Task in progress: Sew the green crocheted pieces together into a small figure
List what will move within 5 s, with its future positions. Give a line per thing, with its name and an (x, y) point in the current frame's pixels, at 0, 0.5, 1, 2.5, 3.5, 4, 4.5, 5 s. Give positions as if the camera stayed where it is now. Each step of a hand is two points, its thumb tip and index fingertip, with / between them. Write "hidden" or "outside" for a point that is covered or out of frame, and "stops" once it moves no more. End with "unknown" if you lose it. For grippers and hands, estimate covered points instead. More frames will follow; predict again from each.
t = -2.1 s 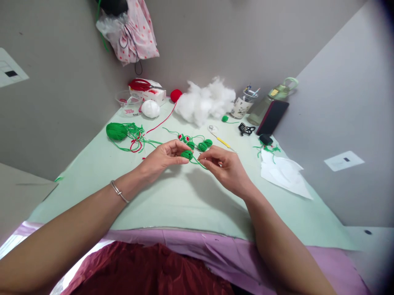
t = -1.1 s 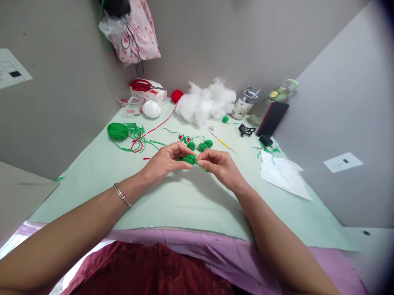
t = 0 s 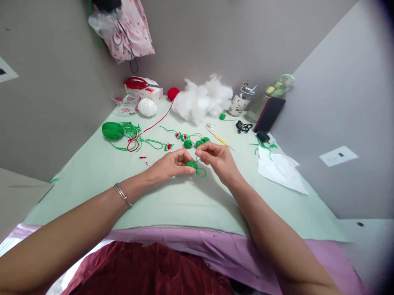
green crocheted body piece: (192, 166) (194, 170) (195, 176) (181, 166) (180, 161) (183, 156) stops
orange-handled thread snips: hidden (206, 154) (206, 154) (206, 154) (208, 154) (218, 150) (209, 157) (213, 153)
metal sewing needle: (196, 155) (206, 145) (212, 133) (197, 147) hidden hidden hidden hidden
left hand: (196, 171)/(191, 165) (198, 171)/(195, 168) (199, 178)/(198, 177) (189, 161)/(187, 163) (186, 154)/(187, 153) (188, 157)/(192, 149) stops
right hand: (195, 153)/(197, 157) (208, 141)/(207, 147) (212, 138)/(218, 147) (204, 151)/(202, 156) (209, 155)/(211, 156) (211, 144)/(207, 156) (196, 158)/(205, 169) (204, 158)/(210, 168)

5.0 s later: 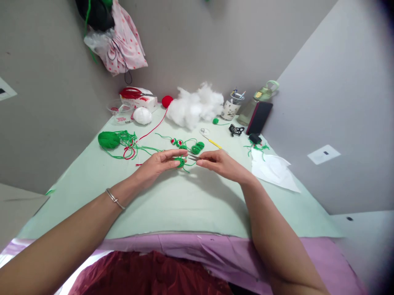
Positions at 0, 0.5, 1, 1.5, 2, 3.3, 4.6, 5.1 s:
green crocheted body piece: (179, 162) (177, 165) (161, 168) (165, 172) (166, 167) (162, 166) hidden hidden
small green crocheted ball: (195, 149) (195, 149) (195, 149) (195, 149) (195, 149) (189, 152) (184, 164) (184, 164)
orange-handled thread snips: (198, 158) (224, 170) stops
left hand: (183, 163)/(188, 153) (182, 162)/(189, 155) (174, 150)/(173, 149) (181, 159)/(182, 151) (176, 154)/(176, 149) (175, 150)/(174, 161) (179, 160)/(189, 153) (180, 161)/(190, 152)
right hand: (197, 162)/(204, 171) (186, 164)/(181, 164) (197, 159)/(193, 159) (193, 156)/(194, 160) (229, 139)/(224, 141) (193, 159)/(194, 162) (187, 157)/(186, 160) (187, 157)/(187, 161)

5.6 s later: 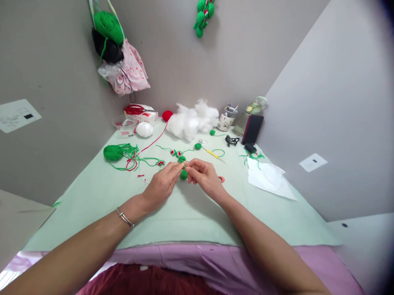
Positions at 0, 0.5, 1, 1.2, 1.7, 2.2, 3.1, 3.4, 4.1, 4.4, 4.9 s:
green crocheted body piece: hidden hidden (159, 172) (159, 171) (159, 171) (162, 175) (167, 182) stops
left hand: (178, 174)/(188, 164) (178, 174)/(189, 163) (177, 174)/(188, 163) (177, 174)/(189, 162) (177, 174)/(189, 170) (180, 169)/(179, 170) (181, 170)/(178, 173) (181, 169)/(178, 174) (178, 170)/(176, 172) (181, 167)/(179, 170) (182, 172)/(179, 174)

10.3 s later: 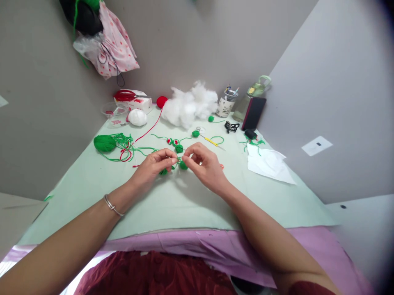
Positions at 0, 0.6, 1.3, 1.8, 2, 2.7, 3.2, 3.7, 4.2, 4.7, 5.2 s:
small green crocheted ball: (183, 165) (181, 166) (179, 167) (182, 166) (181, 166) (180, 167) (184, 166) (182, 166) (170, 166) stops
metal sewing needle: (177, 158) (175, 159) (173, 157) (178, 158) (178, 156) (177, 160) (186, 152) (180, 152) (177, 156) stops
left hand: (178, 161)/(177, 162) (176, 159)/(173, 162) (175, 159)/(172, 162) (178, 159)/(175, 162) (174, 155)/(176, 151) (171, 149)/(175, 151) (183, 169)/(181, 158) (177, 156)/(177, 154) (177, 157)/(174, 160) stops
right hand: (185, 157)/(186, 161) (176, 167)/(178, 166) (178, 162)/(180, 163) (183, 155)/(185, 158) (181, 157)/(182, 160) (179, 162)/(179, 166) (190, 154)/(189, 158) (187, 153)/(188, 157) (185, 157)/(185, 161) (183, 157)/(183, 161) (182, 157)/(186, 158)

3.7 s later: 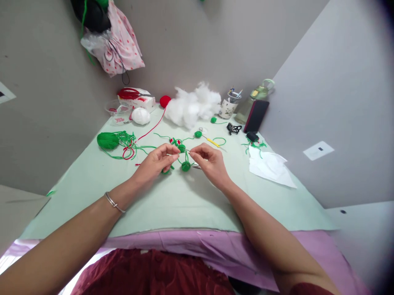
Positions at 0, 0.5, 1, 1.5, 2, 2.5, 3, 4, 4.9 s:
small green crocheted ball: (185, 166) (174, 165) (175, 164) (175, 165) (175, 165) (176, 166) (178, 167) (177, 166) (176, 173)
metal sewing needle: (184, 152) (181, 155) (179, 153) (179, 155) (179, 152) (179, 154) (180, 157) (180, 158) (182, 163)
left hand: (181, 156)/(180, 154) (181, 156)/(178, 160) (179, 152)/(178, 161) (179, 154)/(176, 161) (179, 151)/(175, 157) (176, 150)/(178, 157) (180, 158)/(177, 162) (176, 162)/(178, 160) (182, 162)/(182, 165)
right hand: (191, 153)/(191, 158) (189, 157)/(188, 161) (187, 157)/(187, 162) (186, 157)/(190, 158) (196, 151)/(194, 157) (200, 145)/(202, 150) (207, 142)/(209, 149) (197, 161)/(190, 160) (191, 165)/(188, 167)

